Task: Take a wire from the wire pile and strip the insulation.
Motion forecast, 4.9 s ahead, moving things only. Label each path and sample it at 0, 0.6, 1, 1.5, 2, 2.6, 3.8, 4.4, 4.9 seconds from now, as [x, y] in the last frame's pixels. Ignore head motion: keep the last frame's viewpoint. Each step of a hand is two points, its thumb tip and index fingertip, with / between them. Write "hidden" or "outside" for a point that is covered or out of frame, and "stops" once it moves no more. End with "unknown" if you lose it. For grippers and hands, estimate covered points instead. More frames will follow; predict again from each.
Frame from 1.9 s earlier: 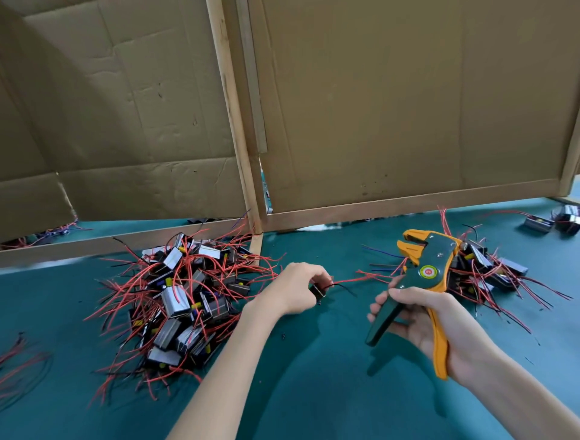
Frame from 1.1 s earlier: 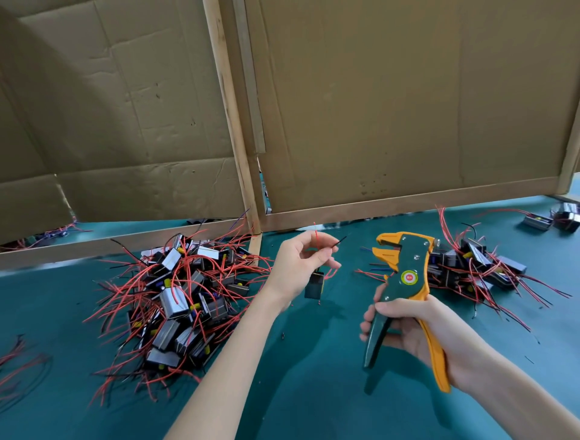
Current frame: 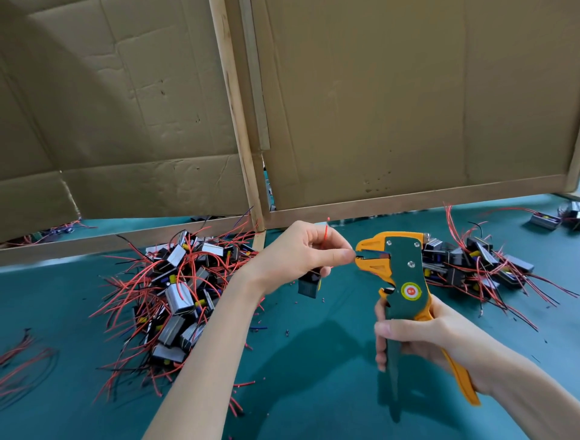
green and orange wire stripper: [408, 298] [415, 287] [416, 284] [413, 287] [414, 291] [413, 294] [401, 296] [400, 299] [405, 297]
small black module with wires: [309, 284] [326, 286] [312, 275] [322, 273] [325, 279] [322, 280] [469, 243] stops
left hand: [353, 256]/[349, 259] [333, 234]/[339, 252] [319, 223]/[332, 242] [352, 225]/[357, 244] [362, 238]/[368, 251] [360, 239]/[366, 253] [418, 247]/[461, 232] [202, 255]/[210, 238] [244, 187]/[234, 180]
right hand: [375, 341]/[378, 330] [373, 312]/[375, 306] [380, 314]/[374, 305] [379, 324]/[372, 307] [378, 329]/[377, 319] [372, 334]/[379, 327] [373, 324]/[369, 321] [373, 325]/[370, 322] [378, 319]/[372, 317]

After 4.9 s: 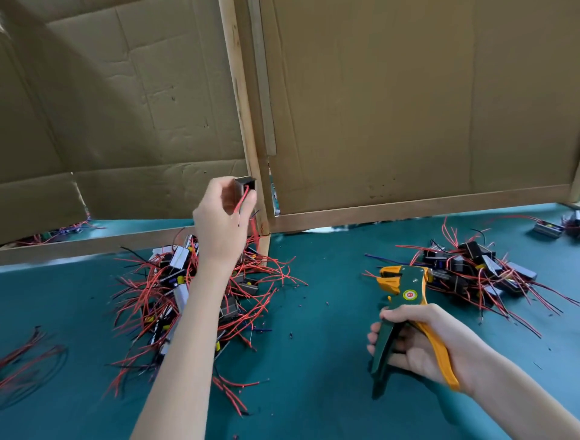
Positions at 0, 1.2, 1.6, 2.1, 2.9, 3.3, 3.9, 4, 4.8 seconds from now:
small black module with wires: [245, 186] [319, 272] [316, 275] [324, 284] [319, 288] [326, 290] [320, 272] [321, 274] [321, 279]
left hand: [251, 191]/[242, 184] [334, 239]/[322, 240] [331, 241]/[335, 238] [360, 251]/[360, 259] [354, 256]/[352, 264] [349, 246]/[345, 254] [351, 248]/[358, 245] [352, 246]/[357, 247] [354, 254]/[360, 261]
right hand: [381, 322]/[375, 320] [378, 321]/[372, 316] [376, 322]/[370, 315] [376, 335]/[370, 324] [369, 342]/[372, 331] [369, 328]/[387, 335] [377, 331]/[374, 320] [377, 331]/[373, 320] [374, 341]/[376, 332]

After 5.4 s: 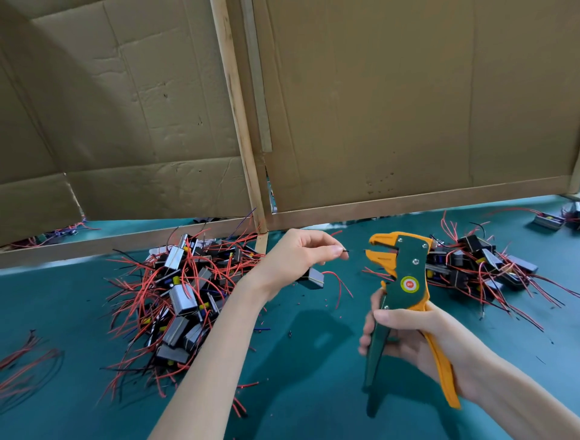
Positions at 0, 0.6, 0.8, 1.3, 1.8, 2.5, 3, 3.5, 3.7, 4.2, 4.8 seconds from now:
green and orange wire stripper: [407, 292] [406, 302] [407, 300] [396, 300] [396, 301] [401, 293] [398, 291] [401, 288] [401, 288] [408, 284] [408, 293]
small black module with wires: [312, 279] [453, 201] [450, 212] [442, 239] stops
small black module with wires: hidden hidden hidden hidden [195, 239] [257, 249] [310, 259] [310, 264] [310, 265] [322, 268] [320, 276]
left hand: [341, 248]/[347, 256] [440, 203]/[448, 192] [443, 243]/[467, 233] [189, 250]/[178, 241] [198, 239]/[187, 241] [303, 234]/[316, 227] [315, 229]/[321, 226] [326, 239]/[323, 236] [325, 242]/[326, 237] [333, 240]/[333, 234] [351, 247]/[353, 253]
right hand: [370, 328]/[368, 315] [382, 337]/[359, 333] [382, 337]/[361, 333] [385, 325]/[366, 326] [385, 324]/[367, 325] [388, 318]/[370, 315] [383, 326]/[364, 315] [384, 317]/[366, 310] [385, 317]/[367, 310] [387, 311]/[372, 303] [379, 335]/[371, 315]

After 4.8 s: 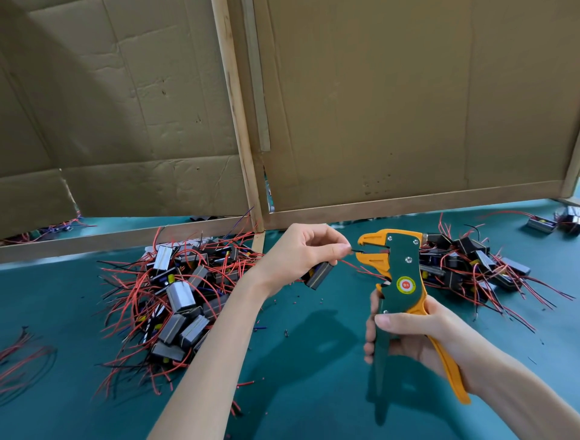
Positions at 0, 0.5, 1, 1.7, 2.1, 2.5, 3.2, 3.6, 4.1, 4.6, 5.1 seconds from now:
green and orange wire stripper: [403, 292] [405, 296] [401, 292] [404, 289] [403, 295] [405, 300] [389, 302] [391, 302] [390, 302] [394, 299] [403, 294]
small black module with wires: [316, 275] [314, 277] [320, 291] [324, 270] [323, 277] [316, 280] [391, 215] [453, 257] stops
small black module with wires: hidden hidden hidden hidden hidden hidden hidden hidden hidden [255, 219] [335, 297]
left hand: [348, 247]/[349, 253] [347, 251]/[351, 256] [346, 256]/[347, 272] [348, 243]/[349, 247] [351, 250]/[352, 257] [348, 254]/[347, 262] [394, 200]/[395, 205] [336, 250]/[343, 234] [224, 257]/[226, 242] [254, 219]/[249, 208] [326, 283]/[335, 276]
right hand: [374, 333]/[367, 314] [373, 339]/[372, 324] [362, 324]/[373, 326] [372, 322]/[366, 312] [373, 334]/[367, 322] [364, 344]/[377, 340] [375, 331]/[359, 332] [377, 329]/[354, 324] [376, 328]/[352, 318] [379, 324]/[355, 313] [386, 315]/[364, 301]

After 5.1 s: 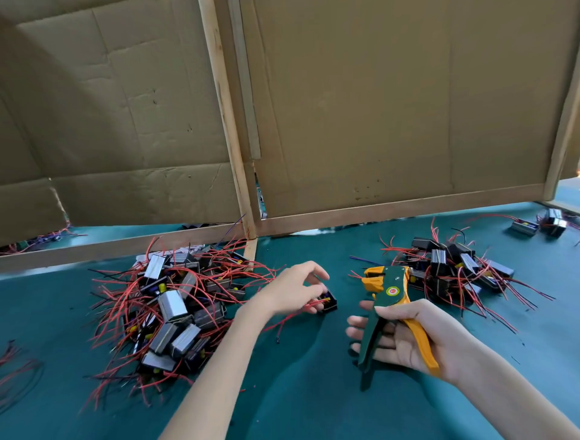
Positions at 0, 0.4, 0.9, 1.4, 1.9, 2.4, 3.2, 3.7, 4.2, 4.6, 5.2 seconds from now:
green and orange wire stripper: [391, 298] [393, 297] [395, 295] [403, 287] [398, 285] [391, 287] [389, 286] [387, 292] [387, 299] [391, 300] [393, 299]
small black module with wires: [325, 302] [324, 308] [327, 310] [298, 214] [308, 236] [313, 247] [315, 256] [322, 263] [319, 265] [319, 261] [315, 242]
left hand: [316, 289]/[326, 281] [296, 307]/[316, 296] [328, 299]/[330, 297] [284, 209]/[282, 208] [306, 226]/[303, 222] [315, 234]/[310, 232] [319, 238]/[319, 234] [335, 250]/[339, 253] [339, 257]/[340, 262] [336, 254]/[338, 251] [321, 230]/[325, 226]
right hand: [375, 319]/[354, 306] [375, 316]/[356, 304] [377, 315]/[357, 301] [382, 302]/[365, 290] [375, 304]/[359, 289] [372, 311]/[351, 289] [366, 315]/[345, 288] [360, 329]/[344, 313] [358, 346]/[357, 329] [352, 339]/[365, 337] [354, 336]/[357, 327]

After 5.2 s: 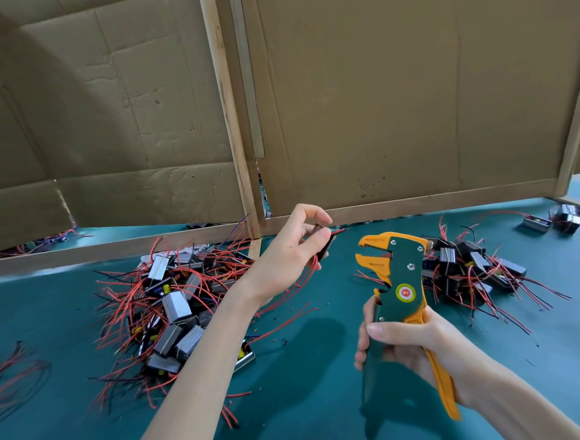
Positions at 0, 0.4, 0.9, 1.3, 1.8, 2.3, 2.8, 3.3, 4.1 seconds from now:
small black module with wires: [321, 241] [328, 245] [332, 251] [324, 247] [319, 242] [328, 249] [326, 252] [314, 250] [437, 284]
left hand: [327, 230]/[331, 225] [341, 240]/[353, 240] [349, 253]/[358, 253] [342, 250]/[344, 244] [336, 238]/[345, 239] [346, 249]/[354, 251] [348, 252]/[353, 253] [329, 248]/[336, 232] [327, 303]/[329, 291]
right hand: [363, 338]/[365, 329] [365, 338]/[365, 332] [364, 336]/[366, 330] [366, 334]/[366, 324] [366, 332]/[365, 321] [363, 339]/[364, 327] [372, 349]/[373, 334] [365, 331]/[361, 323] [376, 329]/[368, 328]

